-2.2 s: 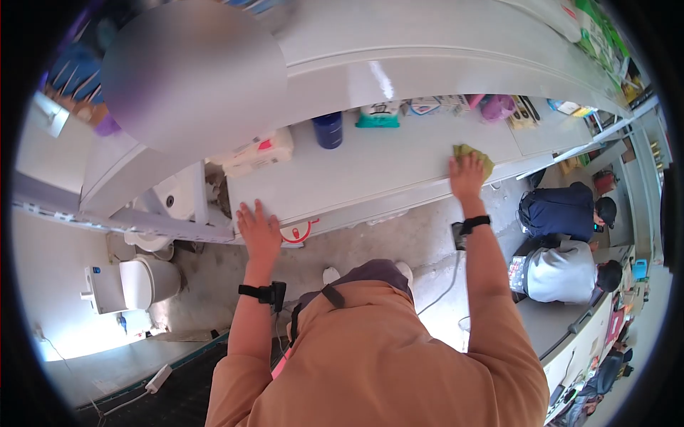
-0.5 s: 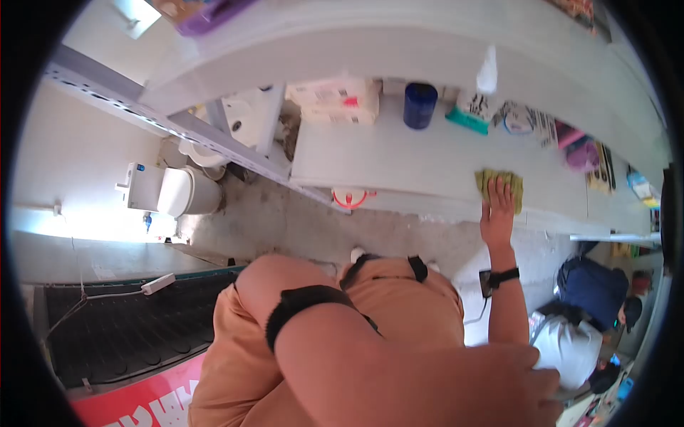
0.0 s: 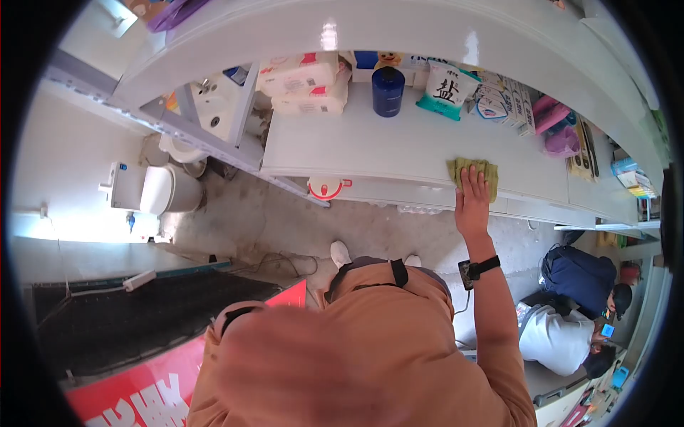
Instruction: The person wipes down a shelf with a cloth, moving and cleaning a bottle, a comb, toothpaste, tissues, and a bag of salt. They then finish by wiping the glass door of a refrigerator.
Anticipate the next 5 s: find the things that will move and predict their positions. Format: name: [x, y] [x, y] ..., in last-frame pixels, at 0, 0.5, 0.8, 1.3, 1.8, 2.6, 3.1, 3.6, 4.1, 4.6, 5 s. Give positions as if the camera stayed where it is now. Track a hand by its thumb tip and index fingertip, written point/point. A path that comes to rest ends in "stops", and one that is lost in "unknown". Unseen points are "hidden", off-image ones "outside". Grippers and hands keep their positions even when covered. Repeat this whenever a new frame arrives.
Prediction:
green cleaning cloth: [473, 175] [474, 178] [477, 180] [482, 182] [491, 173] [440, 319] [317, 418] [317, 415] [435, 412] [563, 325] [550, 310]
pink and white tissue pack: [299, 73] [299, 73] [299, 73] [313, 90] [348, 166] [403, 320] [295, 393] [283, 401] [411, 386] [520, 313] [520, 263]
left hand: outside/[388, 408] [442, 363]/[462, 340] [364, 141]/[351, 97] [321, 90]/[311, 58] [360, 150]/[347, 128] [418, 362]/[355, 293] [291, 414]/[265, 366] [257, 426]/[243, 379] [398, 412]/[342, 345] [507, 325]/[495, 259] [503, 252]/[507, 219]

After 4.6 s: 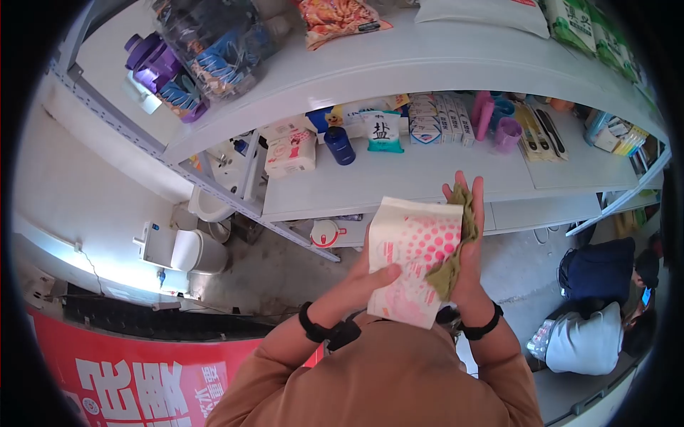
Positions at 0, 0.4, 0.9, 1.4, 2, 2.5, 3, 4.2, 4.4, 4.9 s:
green cleaning cloth: [453, 254] [450, 252] [320, 245] [386, 237] [449, 229] [353, 241] [390, 246] [384, 256] [393, 261] [456, 254]
pink and white tissue pack: [415, 259] [412, 220] [296, 226] [355, 216] [437, 199] [313, 221] [323, 198] [280, 148] stops
white and teal salt bag: [383, 130] [383, 130] [383, 130] [383, 130] [383, 130] [383, 130] [383, 130] [383, 130] [383, 143] [386, 155]
left hand: [395, 266]/[394, 228] [379, 212]/[400, 197] [311, 259]/[311, 228] [337, 230]/[361, 220] [426, 205]/[409, 176] [296, 222]/[292, 213] [309, 203]/[305, 188] [340, 146]/[339, 136] [388, 150]/[369, 128] [391, 153]/[376, 139]
right hand: [467, 250]/[467, 186] [448, 235]/[453, 187] [321, 233]/[319, 180] [375, 233]/[386, 180] [457, 206]/[469, 186] [346, 212]/[334, 209] [391, 225]/[385, 221] [399, 241]/[398, 236] [411, 245]/[409, 239] [470, 239]/[468, 233]

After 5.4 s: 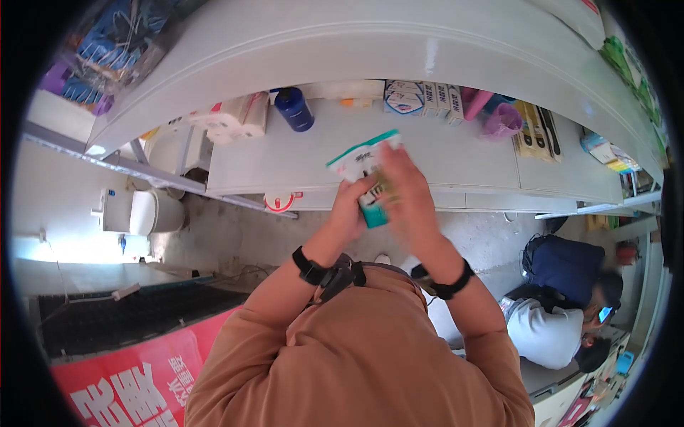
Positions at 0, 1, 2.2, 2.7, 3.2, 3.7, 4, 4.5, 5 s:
green cleaning cloth: [387, 192] [255, 288] [353, 240] [422, 224] [398, 193] [326, 256] [300, 281] [305, 320] [351, 307]
white and teal salt bag: [367, 176] [252, 228] [326, 201] [394, 188] [363, 190] [302, 243] [273, 280] [292, 292] [322, 281]
left hand: [363, 173]/[369, 163] [218, 214]/[239, 197] [309, 184]/[302, 165] [396, 198]/[396, 195] [363, 201]/[360, 168] [290, 260]/[289, 223] [256, 284]/[258, 260] [268, 303]/[272, 282] [304, 293]/[308, 270]
right hand: [390, 193]/[391, 158] [252, 298]/[238, 250] [337, 228]/[343, 194] [401, 199]/[397, 194] [370, 206]/[371, 176] [306, 252]/[299, 231] [281, 283]/[268, 264] [293, 303]/[288, 284] [330, 297]/[332, 277]

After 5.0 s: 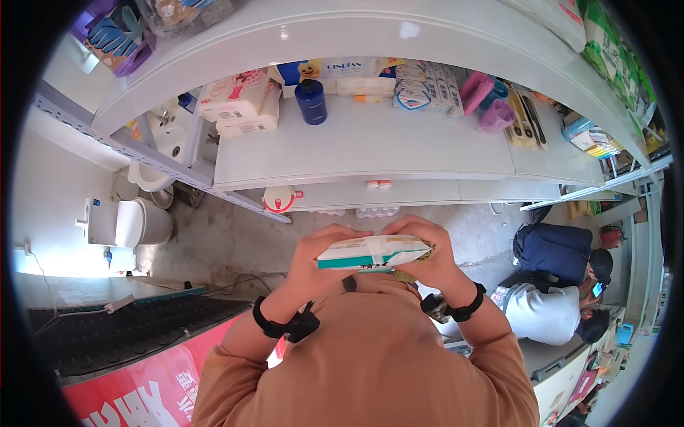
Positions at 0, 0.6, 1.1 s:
green cleaning cloth: [411, 271] [403, 255] [384, 273]
white and teal salt bag: [373, 254] [370, 245] [357, 266]
left hand: [362, 264]/[366, 239] [365, 240]/[369, 236] [355, 255]/[358, 258]
right hand: [388, 265]/[389, 244] [379, 239]/[372, 231] [362, 256]/[358, 257]

